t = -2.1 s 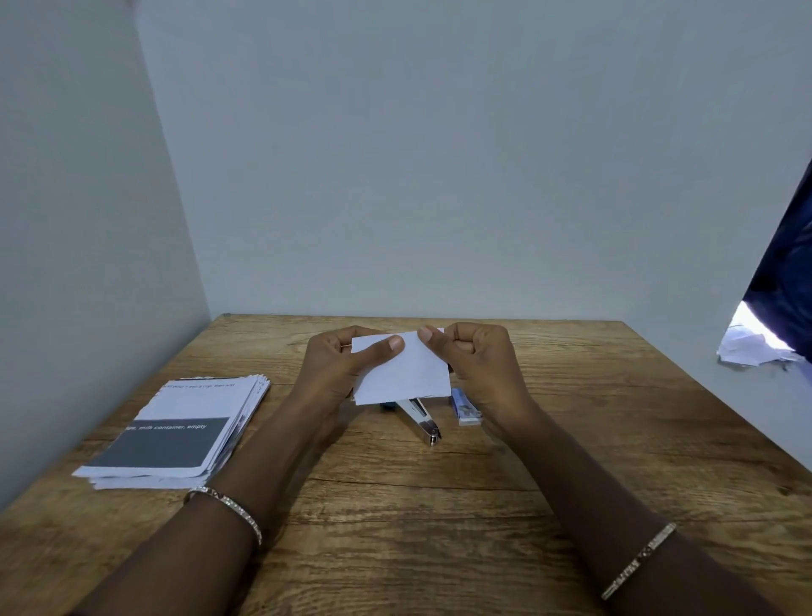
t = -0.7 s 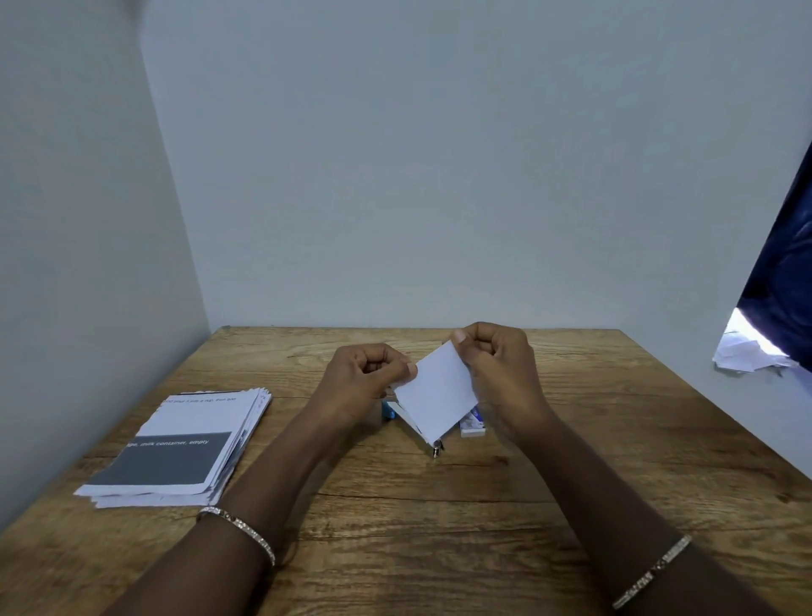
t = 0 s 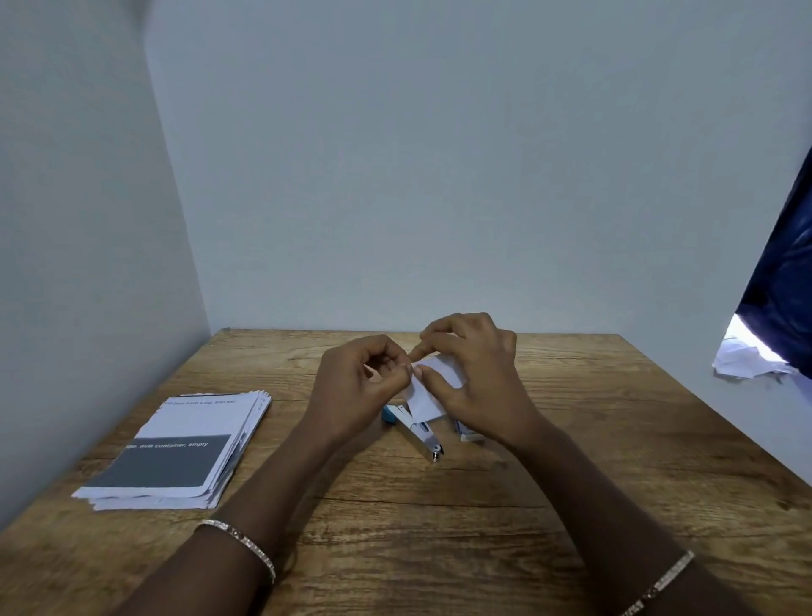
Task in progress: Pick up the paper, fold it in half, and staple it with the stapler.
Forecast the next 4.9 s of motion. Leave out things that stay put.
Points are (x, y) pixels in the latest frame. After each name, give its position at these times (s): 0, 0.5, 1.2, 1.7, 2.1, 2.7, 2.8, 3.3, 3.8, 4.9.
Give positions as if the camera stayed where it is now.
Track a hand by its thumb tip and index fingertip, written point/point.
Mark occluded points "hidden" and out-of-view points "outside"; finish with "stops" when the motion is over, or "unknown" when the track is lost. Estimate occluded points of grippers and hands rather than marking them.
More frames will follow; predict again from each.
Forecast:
folded white paper: (433, 389) (427, 383) (423, 357) (387, 360) (361, 336) (372, 331) (379, 332) (386, 337) (391, 339) (397, 346)
metal stapler with blue tip: (416, 431) (416, 431) (416, 431) (416, 431) (411, 429) (415, 393) (413, 400) (408, 399) (407, 399) (414, 401)
left hand: (406, 368)/(407, 372) (391, 367)/(394, 369) (386, 346)/(370, 362) (379, 369)/(377, 369) (357, 359)/(350, 348) (366, 352)/(364, 350) (371, 351)/(369, 349) (377, 354)/(376, 355) (380, 357)/(379, 361) (388, 361)/(388, 361)
right hand: (416, 364)/(412, 353) (456, 349)/(454, 349) (462, 343)/(459, 338) (443, 363)/(428, 351) (390, 399)/(417, 381) (401, 381)/(403, 376) (401, 386)/(398, 382) (398, 387)/(392, 380) (404, 387)/(393, 385) (408, 387)/(401, 391)

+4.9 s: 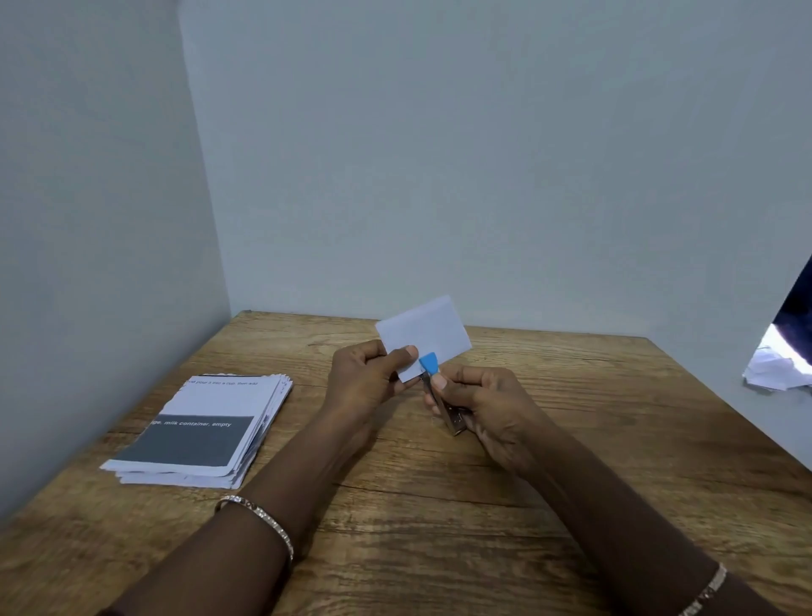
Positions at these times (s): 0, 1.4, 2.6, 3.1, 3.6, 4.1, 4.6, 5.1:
left hand: (414, 351)/(413, 351) (414, 345)/(417, 337) (406, 346)/(406, 336) (409, 348)/(408, 336) (415, 349)/(414, 337) (410, 346)/(409, 333) (418, 351)/(418, 340) (411, 346)/(406, 336)
right hand: (434, 379)/(426, 383) (440, 375)/(431, 376) (440, 369)/(427, 372) (437, 374)/(426, 373) (444, 371)/(433, 377) (441, 368)/(429, 372) (444, 372)/(436, 381) (450, 358)/(430, 365)

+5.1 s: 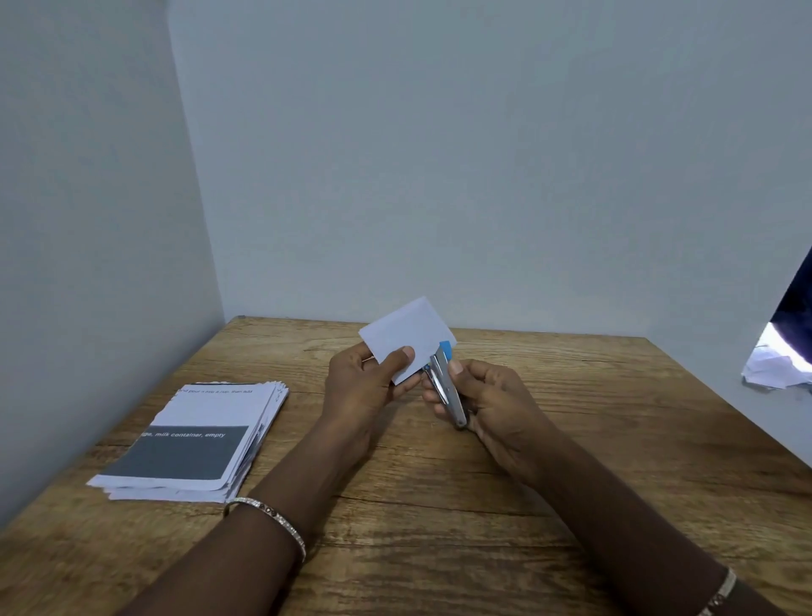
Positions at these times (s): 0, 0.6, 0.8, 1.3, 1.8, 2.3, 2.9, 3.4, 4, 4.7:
folded white paper: (407, 339) (409, 342) (411, 342) (412, 346) (416, 343) (417, 344) (408, 344) (407, 338) (385, 342) (426, 332)
metal stapler with blue tip: (447, 385) (445, 388) (447, 390) (445, 392) (447, 393) (447, 390) (443, 388) (445, 381) (459, 372) (454, 377)
left hand: (410, 351)/(405, 340) (411, 355)/(405, 343) (414, 356)/(409, 344) (414, 359)/(410, 349) (416, 358)/(412, 345) (417, 357)/(415, 343) (406, 358)/(404, 338) (406, 350)/(403, 334) (380, 355)/(361, 308) (435, 359)/(431, 365)
right hand: (450, 362)/(430, 370) (438, 368)/(431, 370) (438, 371)/(430, 370) (442, 373)/(423, 384) (439, 372)/(423, 384) (439, 371)/(424, 382) (437, 367)/(417, 380) (438, 359)/(417, 375) (444, 360)/(442, 359) (434, 377)/(438, 363)

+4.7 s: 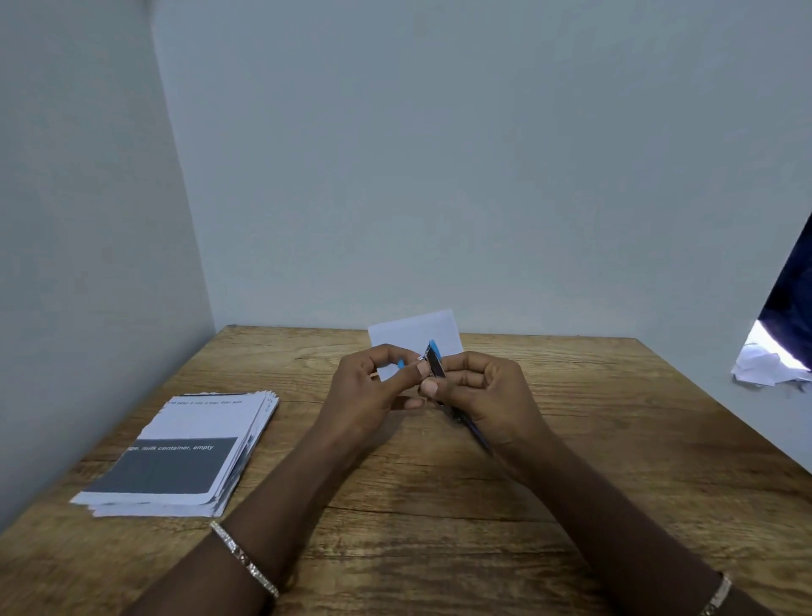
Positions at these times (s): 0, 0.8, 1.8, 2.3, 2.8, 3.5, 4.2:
folded white paper: (415, 339) (429, 343) (411, 328) (409, 328) (405, 337) (406, 342) (399, 350)
metal stapler with blue tip: (443, 384) (421, 383) (426, 368) (426, 377) (421, 379) (419, 379) (428, 389)
left hand: (424, 365)/(420, 371) (416, 377)/(416, 379) (410, 355)/(419, 343) (404, 352)/(420, 357) (403, 358)/(416, 366) (402, 364)/(412, 373) (393, 360)/(399, 375)
right hand: (423, 384)/(427, 369) (412, 394)/(419, 386) (423, 377)/(419, 359) (421, 388)/(409, 355) (414, 392)/(404, 376) (410, 393)/(396, 365) (416, 430)/(404, 395)

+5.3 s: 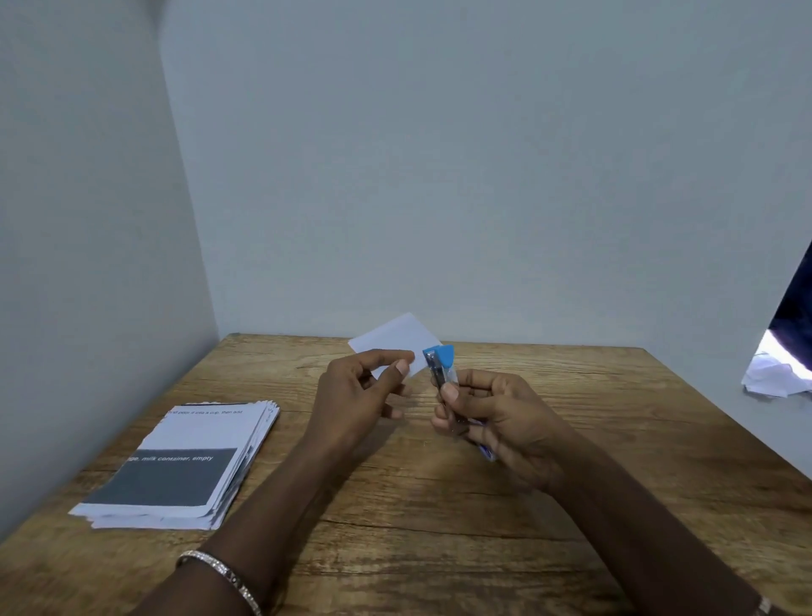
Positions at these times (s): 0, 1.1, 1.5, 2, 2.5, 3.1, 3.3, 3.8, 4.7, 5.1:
folded white paper: (396, 342) (413, 357) (421, 363) (413, 362) (413, 360) (418, 363) (411, 362) (394, 350) (419, 365) (425, 375)
metal stapler with blue tip: (445, 384) (438, 400) (441, 402) (436, 399) (440, 397) (446, 401) (436, 400) (434, 401) (445, 447) (445, 447)
left hand: (403, 363)/(411, 356) (404, 371)/(417, 348) (406, 375)/(418, 351) (402, 372)/(413, 353) (402, 373)/(413, 353) (406, 375)/(417, 355) (408, 371)/(408, 353) (398, 372)/(391, 344) (392, 387)/(415, 367) (407, 387)/(411, 358)
right hand: (442, 397)/(431, 389) (439, 404)/(428, 397) (437, 414)/(432, 403) (437, 402)/(428, 393) (444, 399)/(434, 391) (442, 406)/(437, 399) (439, 405)/(432, 401) (430, 407)/(451, 383) (454, 386)/(440, 361) (458, 372)/(449, 374)

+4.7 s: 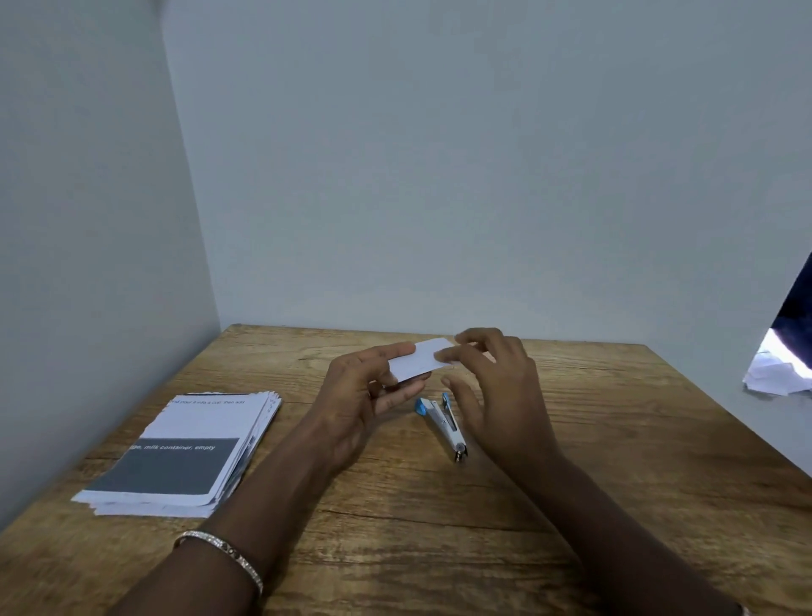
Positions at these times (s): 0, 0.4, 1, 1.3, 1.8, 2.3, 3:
folded white paper: (422, 358) (428, 368) (437, 401) (436, 398) (432, 396) (406, 367) (385, 434)
left hand: (394, 380)/(418, 359) (410, 379)/(415, 350) (423, 362)/(421, 380) (408, 351)/(419, 385) (421, 364)/(422, 373) (359, 332)/(366, 332) (337, 372)/(351, 375)
right hand: (457, 379)/(443, 354) (462, 365)/(452, 367) (463, 358)/(446, 347) (467, 357)/(450, 346) (443, 367)/(447, 351) (433, 371)/(419, 354) (352, 462)/(377, 465)

